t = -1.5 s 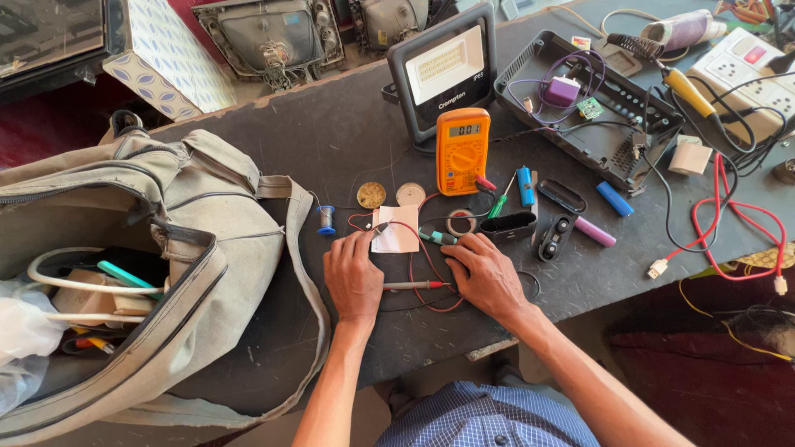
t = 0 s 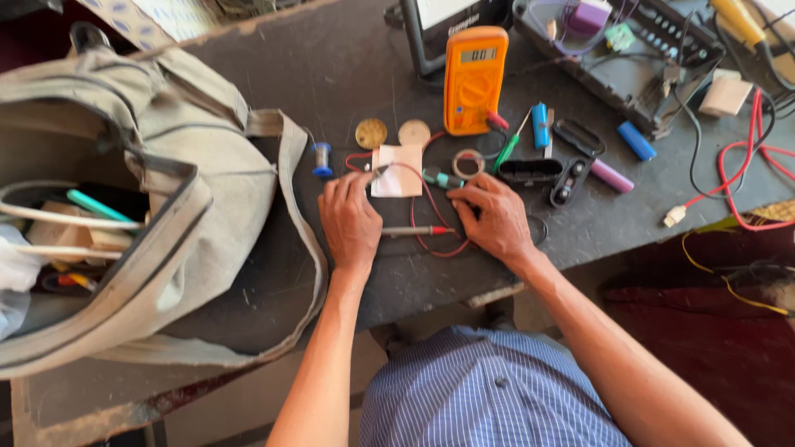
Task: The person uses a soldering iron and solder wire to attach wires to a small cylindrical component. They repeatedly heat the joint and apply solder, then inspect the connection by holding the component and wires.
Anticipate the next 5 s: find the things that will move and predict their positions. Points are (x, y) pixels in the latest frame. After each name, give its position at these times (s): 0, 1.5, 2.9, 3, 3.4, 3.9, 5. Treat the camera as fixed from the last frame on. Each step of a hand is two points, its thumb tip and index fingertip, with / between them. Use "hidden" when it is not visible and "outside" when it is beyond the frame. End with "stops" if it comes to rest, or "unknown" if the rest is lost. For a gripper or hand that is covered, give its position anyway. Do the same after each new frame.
small teal cylindrical battery: (448, 181) (451, 210) stops
left hand: (363, 190)/(369, 173) (388, 208)/(372, 178) (381, 202)/(366, 171) (376, 206)/(363, 177) (380, 232)/(367, 206) (389, 217)/(370, 186) (380, 216)/(364, 186)
right hand: (456, 202)/(452, 194) (463, 214)/(456, 181) outside/(615, 25) outside/(631, 93) unknown

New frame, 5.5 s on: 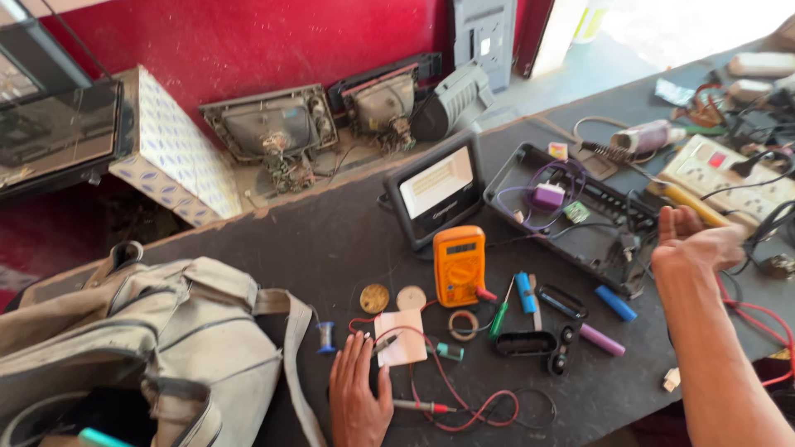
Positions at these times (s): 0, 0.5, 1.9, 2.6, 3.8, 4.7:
yellow-handled soldering iron: (693, 205) (735, 207) (425, 306) (595, 304) (663, 164) (671, 172)
left hand: (384, 366)/(366, 339) (383, 362)/(367, 335) (380, 364)/(365, 338) (380, 370)/(364, 343) (403, 373)/(379, 345) (390, 419)/(335, 404)
right hand: (731, 223)/(709, 206) (742, 258)/(752, 256) (427, 317)/(432, 304) (616, 294)/(615, 326) (694, 164)/(668, 166) (478, 385)/(477, 359)

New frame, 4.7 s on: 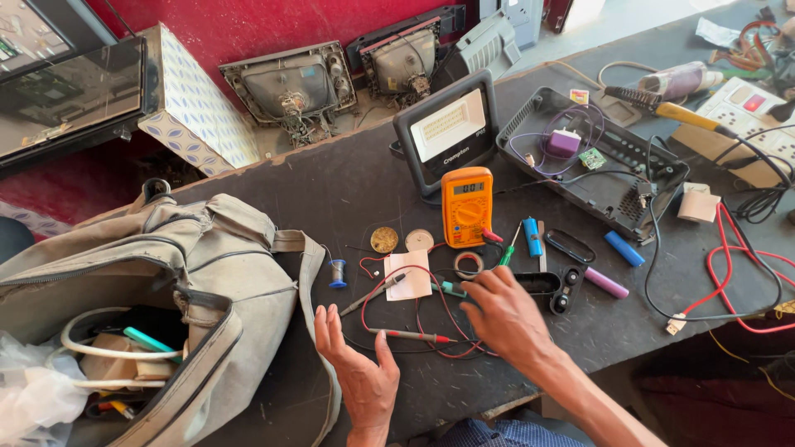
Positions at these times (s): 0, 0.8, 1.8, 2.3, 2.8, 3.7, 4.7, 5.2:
small teal cylindrical battery: (453, 289) (456, 311) (379, 303) (366, 265) (375, 256) (379, 255) (396, 281) (396, 281)
green-handled screwdriver: (508, 253) (508, 253) (494, 259) (503, 252) (422, 230) (397, 223) (459, 250) (460, 254)
left hand: (381, 332)/(329, 311) (456, 315)/(439, 285) (373, 283)/(377, 274) (375, 250)/(359, 233) (383, 243)/(358, 223) (381, 245)/(357, 224) (391, 261)/(376, 235) (393, 261)/(376, 233)
right hand: (464, 309)/(464, 286) (470, 324)/(471, 302) (516, 256)/(498, 246) (521, 256)/(503, 242) (406, 232)/(403, 223) (382, 225)/(381, 217) (445, 248)/(434, 243) (445, 249)/(433, 248)

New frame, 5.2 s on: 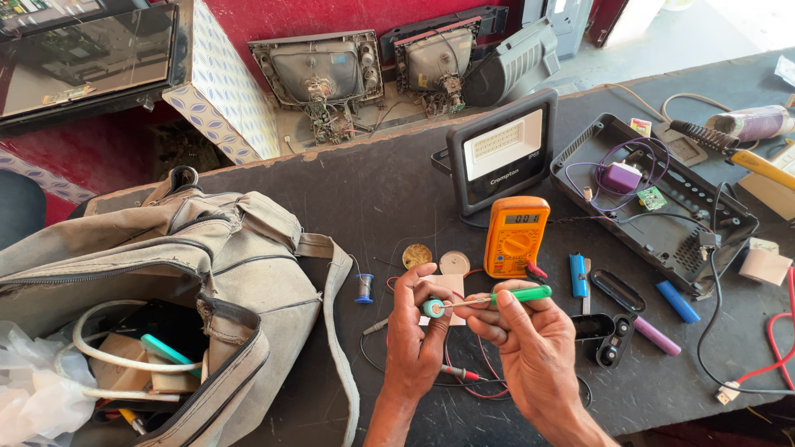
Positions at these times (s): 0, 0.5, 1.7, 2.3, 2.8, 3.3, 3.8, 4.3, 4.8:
small teal cylindrical battery: (434, 308) (429, 306) (398, 279) (399, 278) (380, 284) (398, 309) (407, 305) (409, 305) (394, 304)
green-handled screwdriver: (518, 296) (518, 320) (447, 252) (443, 251) (477, 263) (505, 312) (493, 318) (494, 314) (536, 317)
left hand: (452, 302)/(434, 266) (446, 300)/(429, 266) (412, 277)/(389, 258) (412, 277)/(389, 256) (398, 276)/(384, 258) (365, 296)/(401, 271) (376, 294)/(411, 268) (375, 291)/(414, 261) (375, 292)/(405, 265)
right hand: (510, 294)/(495, 290) (498, 322)/(496, 310) (434, 254)/(437, 246) (428, 252)/(432, 245) (455, 262)/(456, 252) (489, 315)/(485, 300) (478, 321)/(476, 309) (484, 306)/(475, 313) (513, 307)/(508, 308)

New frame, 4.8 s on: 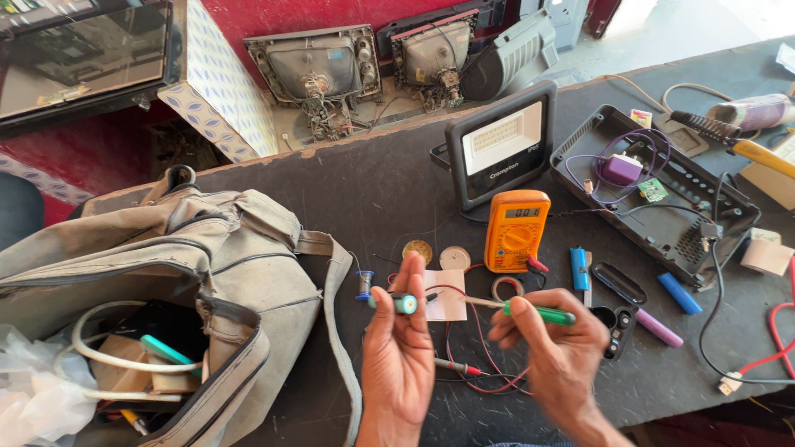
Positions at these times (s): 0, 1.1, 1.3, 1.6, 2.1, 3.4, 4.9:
yellow-handled soldering iron: (763, 155) (763, 155) (763, 155) (763, 155) (763, 155) (791, 209) (455, 331)
small teal cylindrical battery: (394, 303) (332, 356) (330, 354) (340, 343) (352, 335) (403, 334) (387, 333)
green-handled screwdriver: (538, 313) (513, 330) stops
blue solder wire spool: (364, 286) (363, 268) (363, 265) (366, 231) (381, 226) stops
left hand: (375, 291)/(405, 263) (338, 359)/(331, 344) (338, 355)/(328, 342) (350, 342)/(336, 333) (358, 342)/(342, 329) (411, 339)/(399, 320) (395, 335)/(384, 319)
right hand: (515, 304)/(509, 305) (353, 296)/(349, 267) (367, 274)/(352, 250) (377, 236)/(351, 221) (454, 241)/(439, 224) (741, 282)/(779, 282) (453, 346)/(454, 326)

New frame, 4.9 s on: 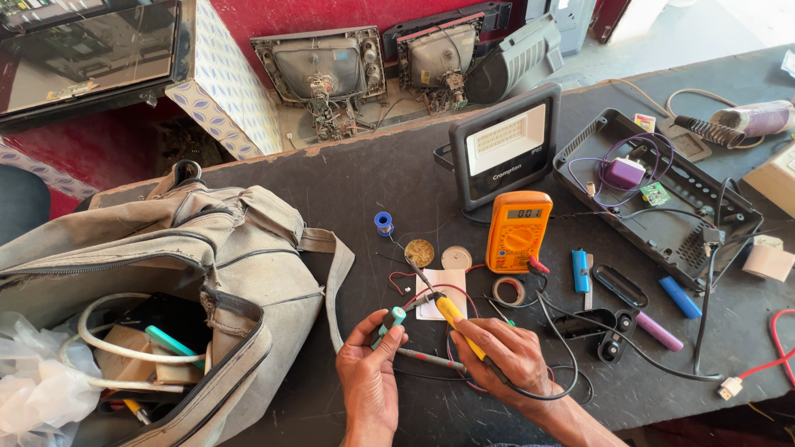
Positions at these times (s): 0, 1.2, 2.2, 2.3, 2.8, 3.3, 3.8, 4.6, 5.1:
yellow-handled soldering iron: (458, 323) (456, 323) (613, 364) (612, 362) (607, 360) (601, 368) (603, 371) (595, 373) (631, 333)
small teal cylindrical battery: (389, 327) (388, 325) (411, 317) stops
left hand: (397, 329)/(386, 313) (396, 328)/(385, 312) (426, 330)/(407, 309) stops
right hand: (455, 340)/(456, 320) (453, 339)/(454, 319) (674, 345)/(641, 354) (673, 342)/(639, 350) (662, 343)/(633, 350) (639, 364)/(629, 356) (639, 373)/(624, 358) (623, 389)/(607, 371) (676, 342)/(650, 322)

